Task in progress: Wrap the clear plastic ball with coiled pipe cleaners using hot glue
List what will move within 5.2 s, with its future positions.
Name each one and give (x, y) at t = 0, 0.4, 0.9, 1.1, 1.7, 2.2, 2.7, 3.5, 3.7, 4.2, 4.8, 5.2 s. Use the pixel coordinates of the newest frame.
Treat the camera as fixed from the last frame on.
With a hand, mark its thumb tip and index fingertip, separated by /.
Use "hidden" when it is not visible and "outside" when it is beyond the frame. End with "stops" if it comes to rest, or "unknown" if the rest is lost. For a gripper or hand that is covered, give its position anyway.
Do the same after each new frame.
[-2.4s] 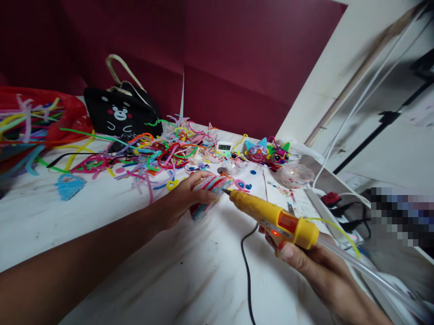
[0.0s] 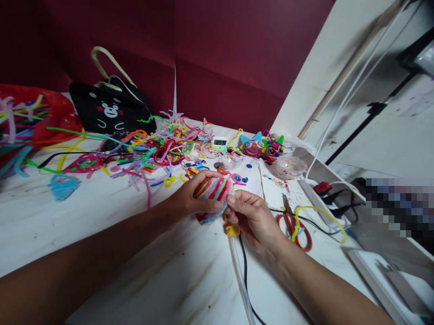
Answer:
left hand: (225, 205)/(221, 180) (224, 205)/(219, 180) (225, 203)/(216, 180) (225, 207)/(218, 180) (223, 206)/(215, 181) (223, 210)/(217, 181) (222, 208)/(218, 181) (220, 204)/(222, 181) (222, 213)/(223, 181) (224, 216)/(223, 184) (221, 218)/(224, 184) (221, 221)/(224, 187)
right hand: (227, 197)/(231, 206) (226, 196)/(229, 209) (226, 194)/(227, 206) (227, 194)/(228, 205) (223, 203)/(225, 203) (222, 204)/(226, 209) (221, 204)/(226, 210) (222, 204)/(226, 211) (222, 203)/(226, 210) (222, 205)/(225, 210) (227, 199)/(226, 210) (228, 200)/(227, 213)

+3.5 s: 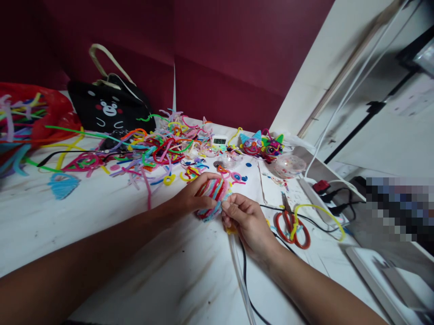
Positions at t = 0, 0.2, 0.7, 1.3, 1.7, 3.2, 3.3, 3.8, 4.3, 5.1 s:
striped pipe-cleaner-wrapped plastic ball: (212, 194) (214, 193) (214, 193) (213, 196) (214, 196) (213, 192) (213, 193) (215, 196) (216, 194) (221, 161)
left hand: (219, 202)/(221, 180) (221, 211)/(222, 180) (223, 214)/(222, 183) (221, 216)/(223, 183) (220, 219)/(224, 186) (219, 206)/(223, 177) (219, 207)/(223, 178) (221, 211)/(226, 183) (203, 169)/(211, 171) (208, 171)/(217, 177)
right hand: (222, 202)/(225, 209) (221, 201)/(226, 208) (222, 203)/(225, 208) (226, 197)/(226, 208) (228, 198)/(227, 210) (222, 203)/(219, 209) (221, 203)/(219, 211) (229, 196)/(227, 210) (234, 193)/(236, 200) (238, 171)/(242, 176)

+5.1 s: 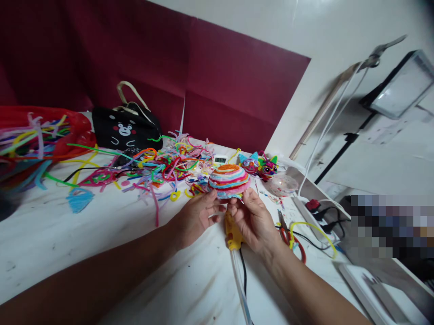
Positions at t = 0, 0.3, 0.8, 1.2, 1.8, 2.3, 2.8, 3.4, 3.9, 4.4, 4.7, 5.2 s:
striped pipe-cleaner-wrapped plastic ball: (229, 181) (223, 180) (220, 183) (218, 185) (215, 187) (216, 189) (219, 194) stops
yellow hot glue gun: (233, 235) (233, 235) (233, 235) (233, 235) (233, 235) (239, 228) (240, 230) (262, 217) (253, 220) (251, 221) stops
left hand: (218, 190)/(224, 194) (213, 187)/(213, 189) (218, 191)/(216, 185) (220, 195)/(214, 187) (223, 199)/(211, 195) (221, 195)/(214, 190) (218, 196)/(216, 191) (213, 194)/(211, 192) (214, 198)/(215, 196) (217, 200)/(218, 198) stops
right hand: (243, 191)/(246, 195) (233, 196)/(234, 198) (231, 199)/(228, 204) (242, 215)/(240, 224) (227, 273)/(229, 249) (251, 245)/(242, 230) (251, 242)/(243, 224) (259, 233)/(254, 225) (251, 236)/(249, 237) (250, 236)/(247, 240) (249, 237)/(241, 229) (249, 239)/(245, 243)

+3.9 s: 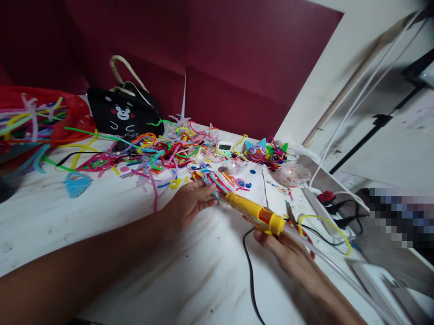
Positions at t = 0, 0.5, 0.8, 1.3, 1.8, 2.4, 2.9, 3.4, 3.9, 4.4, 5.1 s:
striped pipe-cleaner-wrapped plastic ball: (217, 184) (217, 184) (217, 184) (217, 184) (217, 184) (216, 185) (217, 184) (215, 179) (217, 183) (223, 189) (223, 201)
yellow hot glue gun: (258, 215) (254, 215) (252, 216) (253, 217) (253, 219) (258, 215) (272, 208) (256, 219) (242, 226) (240, 233) (240, 233)
left hand: (215, 187)/(216, 184) (217, 188)/(219, 186) (217, 189)/(219, 187) (218, 190)/(219, 188) (219, 190)/(220, 185) (219, 188)/(217, 186) (218, 186)/(214, 184) (214, 180)/(207, 179) (219, 185)/(210, 183) (227, 198)/(217, 190) (227, 202)/(219, 196)
right hand: (254, 230)/(252, 230) (253, 230)/(249, 232) (251, 230)/(243, 222) (252, 233)/(247, 236) (251, 238)/(245, 236) (256, 229)/(250, 228) (267, 226)/(257, 222) (258, 237)/(259, 247) (250, 229)/(251, 229) (236, 208)/(226, 197) (231, 205)/(216, 203)

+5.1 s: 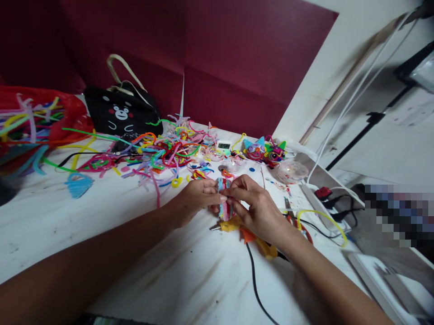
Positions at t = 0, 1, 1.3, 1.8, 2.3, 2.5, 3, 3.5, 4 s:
striped pipe-cleaner-wrapped plastic ball: (226, 198) (226, 199) (225, 199) (222, 188) (217, 183) stops
left hand: (230, 198)/(221, 193) (227, 200)/(222, 195) (227, 201)/(223, 194) (222, 190)/(220, 176) (215, 188)/(216, 170) (218, 186)/(215, 170) (220, 182)/(217, 173) (218, 183)/(214, 172) (222, 182)/(217, 173)
right hand: (233, 201)/(219, 200) (231, 199)/(223, 203) (228, 197)/(222, 200) (226, 186)/(219, 184) (222, 182)/(216, 178) (222, 182)/(215, 178) (225, 182)/(219, 178) stops

